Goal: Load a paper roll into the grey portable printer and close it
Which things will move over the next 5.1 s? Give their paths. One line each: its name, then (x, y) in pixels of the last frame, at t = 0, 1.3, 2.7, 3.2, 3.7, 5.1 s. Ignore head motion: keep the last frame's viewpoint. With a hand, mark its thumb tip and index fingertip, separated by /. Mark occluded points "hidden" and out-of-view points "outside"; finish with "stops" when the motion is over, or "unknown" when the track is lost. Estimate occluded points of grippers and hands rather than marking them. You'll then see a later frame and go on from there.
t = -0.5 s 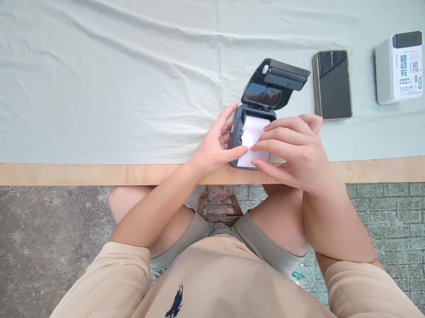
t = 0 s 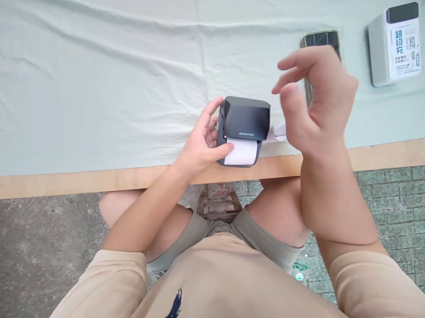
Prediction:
white paper roll with small core: (242, 150) (242, 152) (255, 120) (361, 104) hidden (338, 124)
white paper roll with wide black ribbed core: (280, 132) (280, 132) (280, 132) (280, 132) (280, 132) (247, 115)
left hand: (235, 148)/(223, 97) (221, 121)/(220, 100) (228, 120)/(224, 101) (225, 117)/(224, 99) (225, 118)/(224, 99) (226, 126)/(225, 100)

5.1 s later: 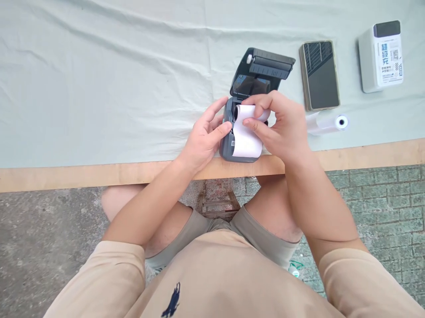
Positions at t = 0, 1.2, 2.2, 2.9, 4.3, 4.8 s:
white paper roll with wide black ribbed core: (251, 114) (251, 126) (246, 148) (248, 119) (318, 121) (299, 130)
left hand: (232, 123)/(231, 100) (242, 142)/(231, 99) (222, 109)/(226, 96) (223, 110)/(221, 95) (232, 120)/(228, 97) (228, 120)/(227, 97)
right hand: (242, 121)/(253, 120) (300, 81)/(270, 80) (257, 124)/(249, 99) (301, 76)/(282, 79) (299, 136)/(307, 125) (291, 142)/(294, 124)

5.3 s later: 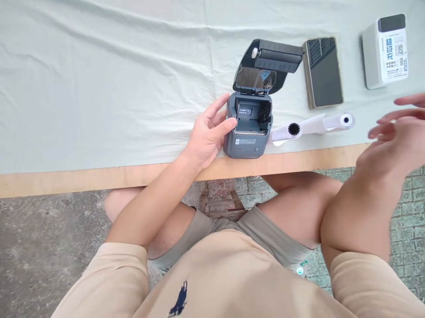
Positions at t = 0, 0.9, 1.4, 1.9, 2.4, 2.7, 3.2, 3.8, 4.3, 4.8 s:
white paper roll with small core: (335, 123) (319, 144) (256, 119) (259, 110) (250, 126) (250, 126) (249, 145) (248, 146) (250, 145) (250, 128)
left hand: (238, 119)/(233, 97) (239, 117)/(232, 97) (239, 117)/(234, 98) (238, 117)/(233, 98) (237, 120)/(231, 98) (244, 145)/(232, 96) (238, 148)/(230, 95) (241, 129)/(234, 96) (229, 114)/(228, 97) (228, 116)/(226, 97)

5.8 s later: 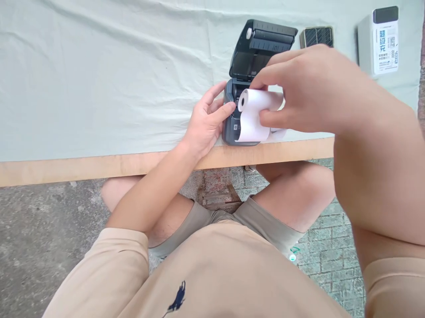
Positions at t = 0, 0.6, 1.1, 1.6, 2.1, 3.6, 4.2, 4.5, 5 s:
white paper roll with small core: (260, 102) (319, 111) hidden hidden hidden (324, 108) stops
white paper roll with wide black ribbed core: (277, 133) (277, 133) (285, 118) (292, 112) (303, 118) (290, 114) (300, 125) (290, 128) (276, 128)
left hand: (234, 102)/(228, 82) (237, 101)/(230, 83) (237, 103)/(229, 82) (240, 102)/(231, 83) (259, 118)/(260, 86) (257, 107)/(238, 98) (282, 153)/(261, 125) (287, 161)/(270, 117) (294, 137)/(271, 125)
right hand: (258, 116)/(261, 102) (306, 122)/(318, 109) (282, 127)/(285, 118) (286, 118)/(292, 120) (294, 131)/(315, 119) (276, 137)/(276, 105) (298, 157)/(281, 107) (284, 158)/(271, 112) (262, 161)/(274, 131)

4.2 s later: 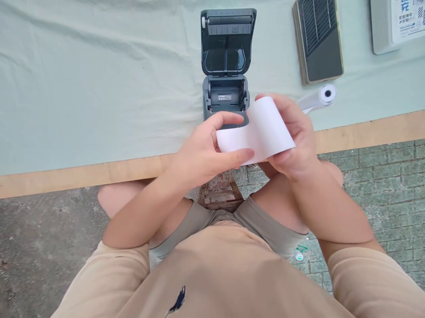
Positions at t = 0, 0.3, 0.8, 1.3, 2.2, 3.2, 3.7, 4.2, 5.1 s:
grey portable printer: (226, 97) (226, 97) (226, 97) (226, 97) (226, 97) (226, 97) (226, 97) (223, 102) (215, 107)
white paper roll with wide black ribbed core: (271, 126) (256, 133) (242, 133) (252, 146) (253, 134) (231, 110) (226, 107) (228, 108) (219, 110)
left hand: (264, 157)/(245, 124) (270, 166)/(249, 114) (267, 141)/(251, 124) (275, 144)/(254, 148) (263, 159)/(241, 139) (229, 127)/(212, 130) (212, 104)/(194, 122) (217, 122)/(200, 122) (134, 51)/(174, 71)
right hand: (276, 164)/(258, 102) (260, 165)/(246, 110) (244, 166)/(252, 132) (235, 154)/(246, 135) (257, 143)/(265, 126) (238, 103)/(232, 96) (225, 133)/(232, 126) (239, 95)/(246, 83) (217, 123)/(225, 78)

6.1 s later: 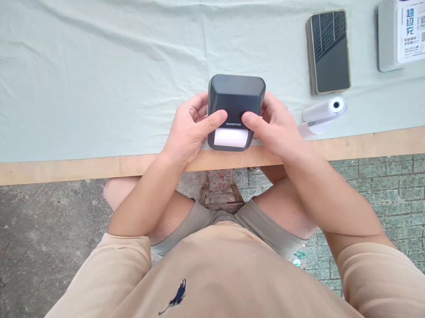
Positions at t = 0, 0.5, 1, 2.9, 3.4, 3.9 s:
grey portable printer: (234, 112) (237, 101) (230, 105) (216, 93) (220, 94) (229, 96)
white paper roll with small core: (325, 110) (325, 110) (325, 110) (325, 110) (326, 100) (245, 102)
white paper roll with wide black ribbed core: (231, 137) (235, 130) (226, 118) (272, 102) stops
left hand: (232, 102)/(225, 99) (207, 77)/(234, 102) (195, 78)/(221, 102) (197, 77)/(215, 86) (203, 76)/(220, 84) (214, 88)/(220, 108)
right hand: (240, 112)/(236, 103) (251, 101)/(234, 96) (259, 91)/(266, 92) unknown

